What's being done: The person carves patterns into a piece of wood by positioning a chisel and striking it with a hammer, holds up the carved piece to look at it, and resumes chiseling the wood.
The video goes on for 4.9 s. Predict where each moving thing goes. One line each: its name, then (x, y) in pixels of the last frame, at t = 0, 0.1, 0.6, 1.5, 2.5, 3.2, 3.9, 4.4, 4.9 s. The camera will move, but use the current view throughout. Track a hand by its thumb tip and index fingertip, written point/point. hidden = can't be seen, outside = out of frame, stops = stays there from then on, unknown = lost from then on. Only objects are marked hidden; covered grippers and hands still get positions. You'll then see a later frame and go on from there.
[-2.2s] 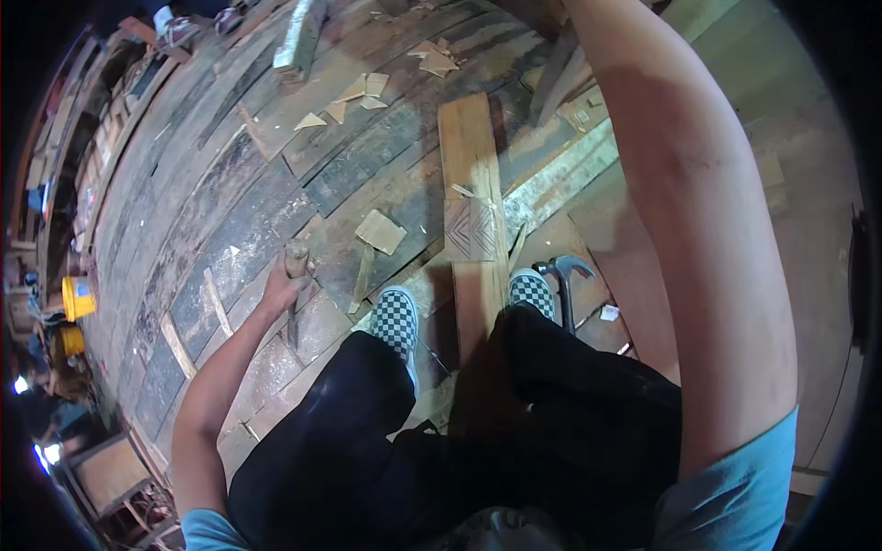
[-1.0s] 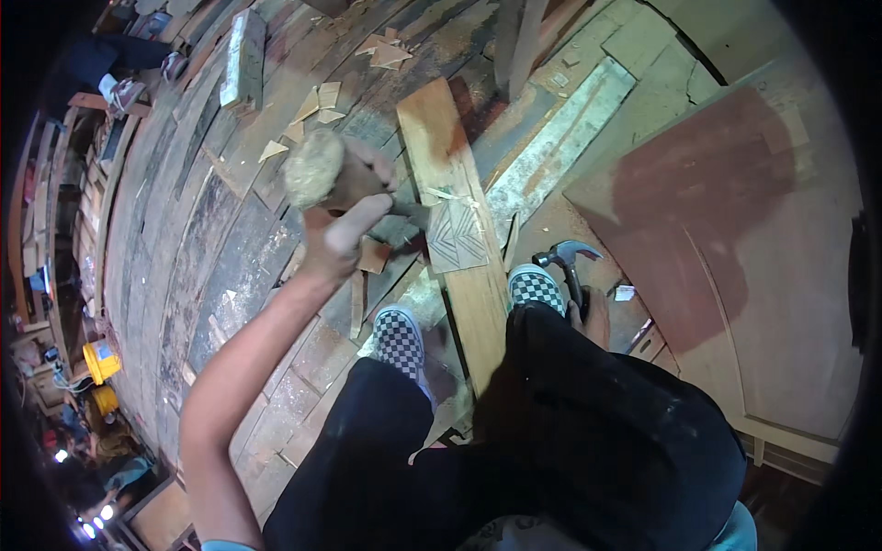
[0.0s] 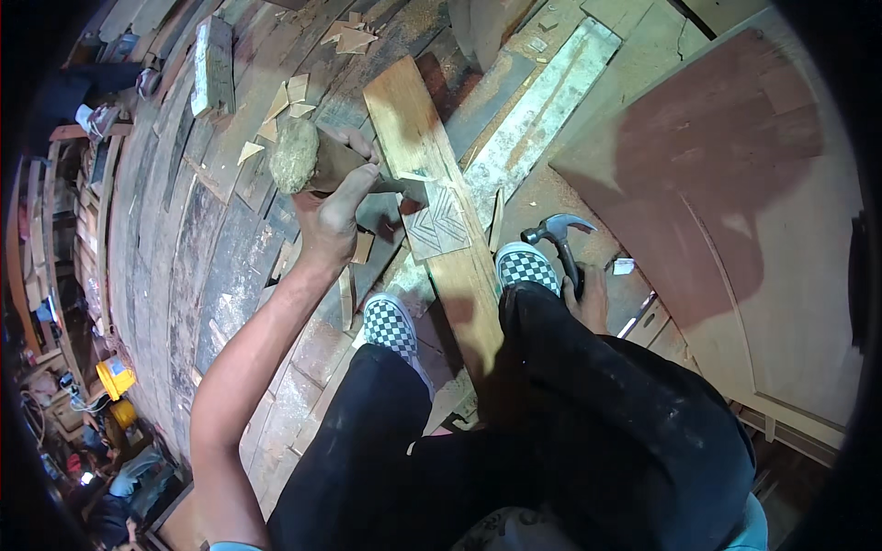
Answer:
wooden-handled chisel: (347, 171) (349, 172) (342, 172) (361, 189) (381, 156) (357, 170) (369, 155) (401, 134) (400, 139)
claw hammer: (566, 255) (566, 256) (567, 255) (577, 267) (650, 200) hidden (522, 167) (583, 166) (576, 169)
left hand: (374, 172)/(348, 136) (372, 175)/(346, 139) (363, 167)/(337, 141) (395, 190)/(375, 161) (402, 142)/(391, 131) (370, 161)/(363, 156) (399, 145)/(386, 131) (435, 137)/(419, 116) (436, 143)/(410, 112)
right hand: (570, 279)/(578, 265) (570, 280)/(578, 265) (570, 279)/(579, 264) (597, 312)/(603, 300) (676, 339)/(682, 307) unknown

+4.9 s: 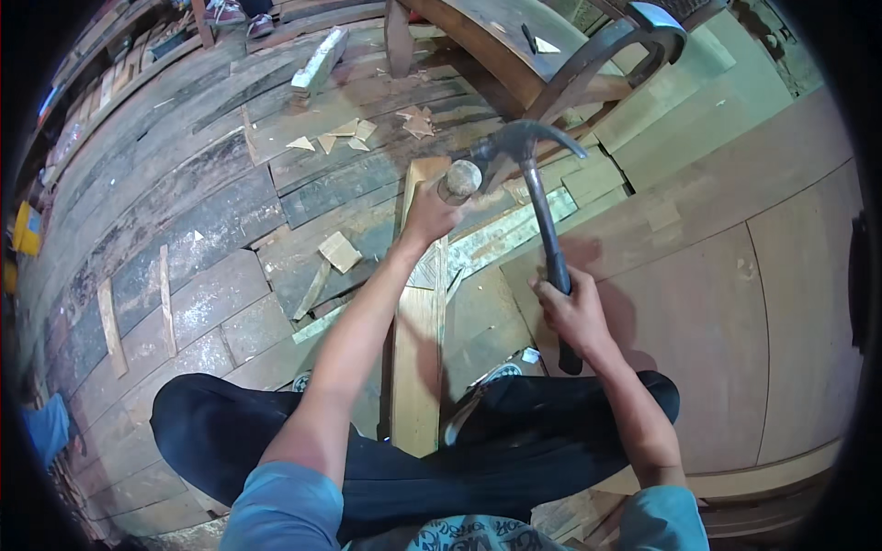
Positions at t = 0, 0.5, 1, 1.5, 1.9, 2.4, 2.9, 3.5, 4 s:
wooden-handled chisel: (453, 190) (442, 189) (435, 187) (415, 182) (417, 184) (414, 183) (419, 185) (434, 185) (436, 181)
claw hammer: (546, 229) (530, 247) (554, 234) (526, 237) (529, 237) (521, 240) (543, 212) (553, 193) (531, 189)
left hand: (472, 202)/(467, 180) (463, 204)/(461, 190) (456, 199)/(450, 186) (439, 178)/(428, 184) (441, 186)/(429, 192) (437, 184)/(428, 188) (443, 193)/(431, 194) (454, 196)/(449, 175) (452, 194)/(447, 180)
right hand: (537, 287)/(541, 296) (510, 262)/(517, 278) (532, 249)/(538, 270) (511, 258)/(520, 279) (510, 258)/(520, 279) (506, 261)/(515, 282) (526, 231)/(532, 246) (536, 212)/(536, 225) (519, 214)/(524, 221)

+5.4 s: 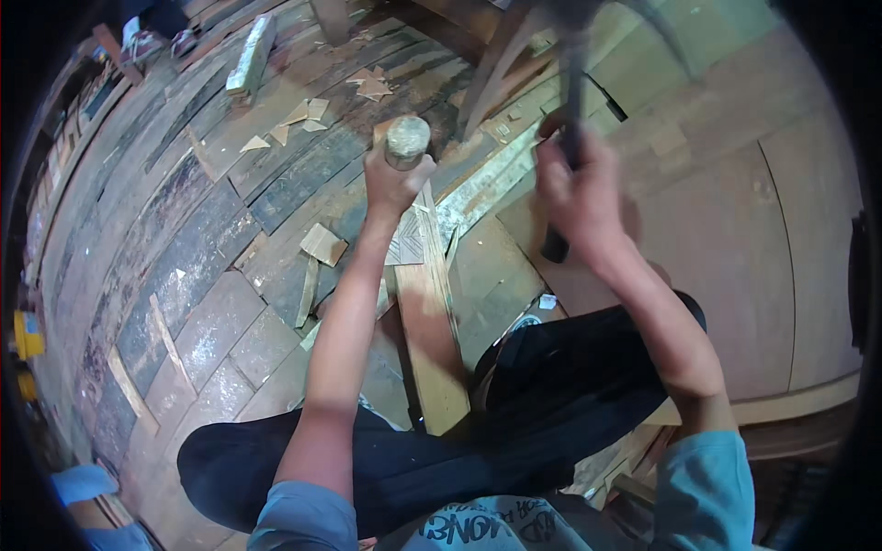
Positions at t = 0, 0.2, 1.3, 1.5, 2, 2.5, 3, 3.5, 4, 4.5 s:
wooden-handled chisel: (404, 152) (401, 158) (399, 175) (410, 159) (414, 158) (412, 160) (410, 156) stops
claw hammer: (571, 117) (490, 155) (488, 184) (519, 138) (565, 126) (559, 142) (610, 118) (559, 139) (636, 110) (510, 162)
left hand: (430, 163)/(420, 142) (427, 161)/(419, 149) (429, 171)/(418, 162) (431, 167)/(421, 154) (436, 166)/(423, 151) (434, 167)/(426, 151) (435, 165)/(424, 152) (433, 165)/(422, 146) stops
right hand: (545, 145)/(541, 130) (514, 188)/(509, 167) (523, 210)/(521, 200) (530, 183)/(532, 176) (558, 164)/(554, 150) (553, 187)/(551, 165) (583, 145)/(580, 123) (555, 185)/(548, 167) (589, 132)/(583, 131) (540, 187)/(532, 178)

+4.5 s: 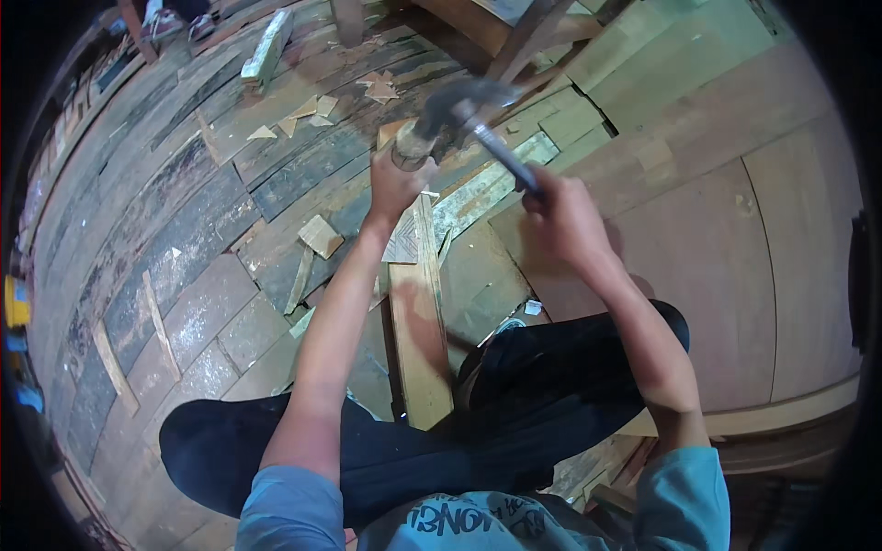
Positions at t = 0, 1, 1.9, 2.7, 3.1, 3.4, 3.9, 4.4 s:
wooden-handled chisel: (409, 154) (395, 147) (411, 154) (410, 158) (411, 152) (412, 152) (409, 154) (428, 157)
claw hammer: (510, 161) (569, 141) (519, 150) (503, 156) (507, 153) (566, 132) (511, 158) (552, 151)
right hand: (536, 186)/(530, 177) (564, 167)/(567, 174) (537, 189)/(532, 175) (531, 186)/(528, 177) (535, 170)/(532, 167) (551, 167)/(545, 160) (546, 179)/(542, 173) (558, 169)/(551, 161)

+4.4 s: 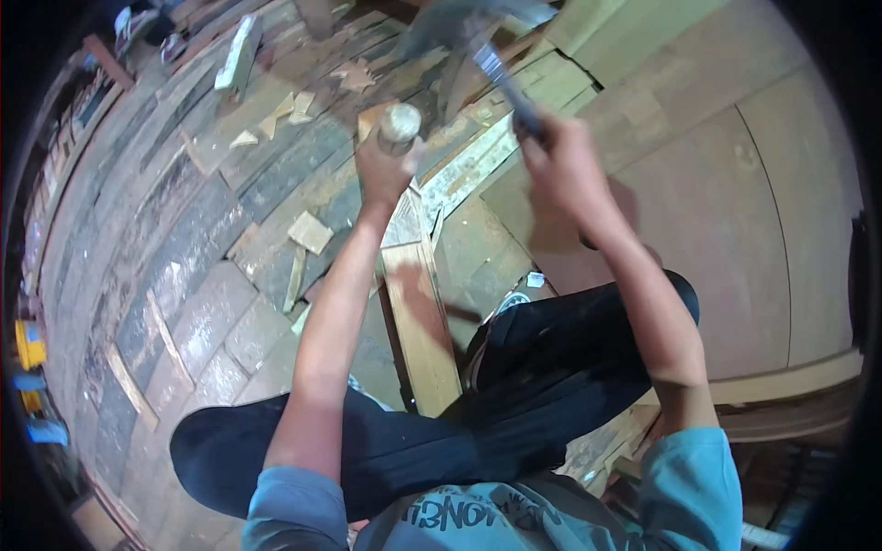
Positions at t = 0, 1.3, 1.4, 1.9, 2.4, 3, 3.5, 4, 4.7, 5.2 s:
wooden-handled chisel: (395, 136) (404, 128) (402, 130) (401, 134) (397, 129) (400, 143) (401, 133) (416, 132) (403, 139) (392, 143)
claw hammer: (521, 110) (666, 58) (517, 139) (539, 102) (667, 61) (518, 117) (669, 60) (505, 143) (619, 93) (600, 142)
left hand: (416, 132)/(399, 120) (419, 135)/(401, 116) (428, 134)/(411, 112) (419, 138)/(404, 116) (423, 135)/(411, 117) (426, 144)/(413, 124) (425, 138)/(410, 116) (435, 141)/(417, 124) (428, 143)/(413, 123) (420, 149)/(408, 138)
right hand: (529, 129)/(521, 122) (575, 83)/(578, 88) (538, 145)/(537, 141) (547, 127)/(549, 129) (593, 89)/(588, 87) (544, 154)/(542, 138) (565, 137)/(566, 135) (549, 154)/(550, 147) (588, 101)/(586, 103) (569, 127)/(570, 127)

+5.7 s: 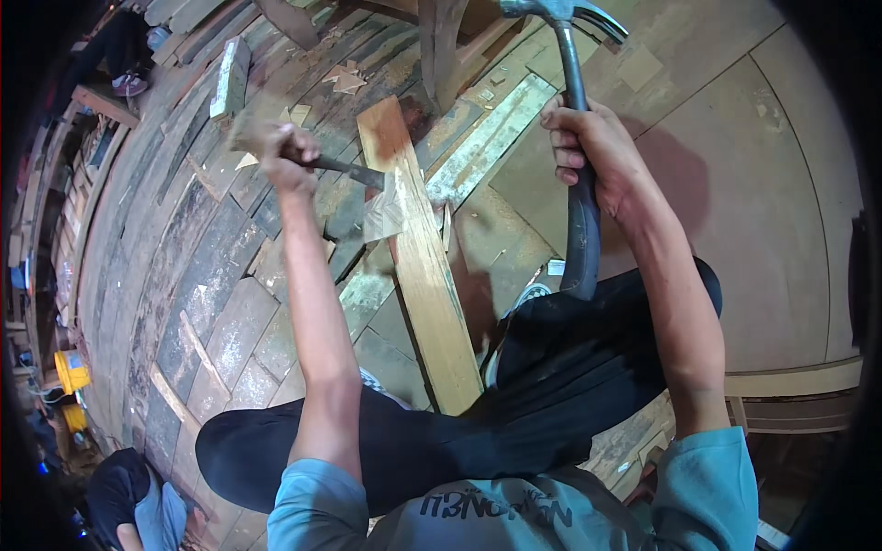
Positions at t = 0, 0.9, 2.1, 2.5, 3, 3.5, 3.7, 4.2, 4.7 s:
wooden-handled chisel: (311, 158) (238, 180) (290, 178) (290, 173) (284, 166) (261, 180) (275, 175) (273, 178) (249, 204)
claw hammer: (580, 131) (533, 229) (522, 291) stops
small patterned wood piece: (386, 211) (306, 249) (377, 224) (391, 215) (402, 208) (414, 212) (442, 207) (442, 213) (521, 208)
left hand: (282, 125)/(285, 127) (226, 133)/(231, 146) (213, 183)/(229, 170) (215, 175)/(232, 163) (206, 161)/(223, 150) (184, 179)/(201, 164) (192, 184)/(209, 166) (175, 195)/(193, 172) (157, 156)/(183, 147)
right hand: (548, 116)/(552, 117) (531, 247)/(539, 244) (400, 185)/(391, 163) (399, 206)/(385, 194) (395, 220)/(384, 209) (411, 185)/(404, 192) (420, 160)/(409, 195) (423, 151)/(420, 198) (458, 165)/(504, 190)

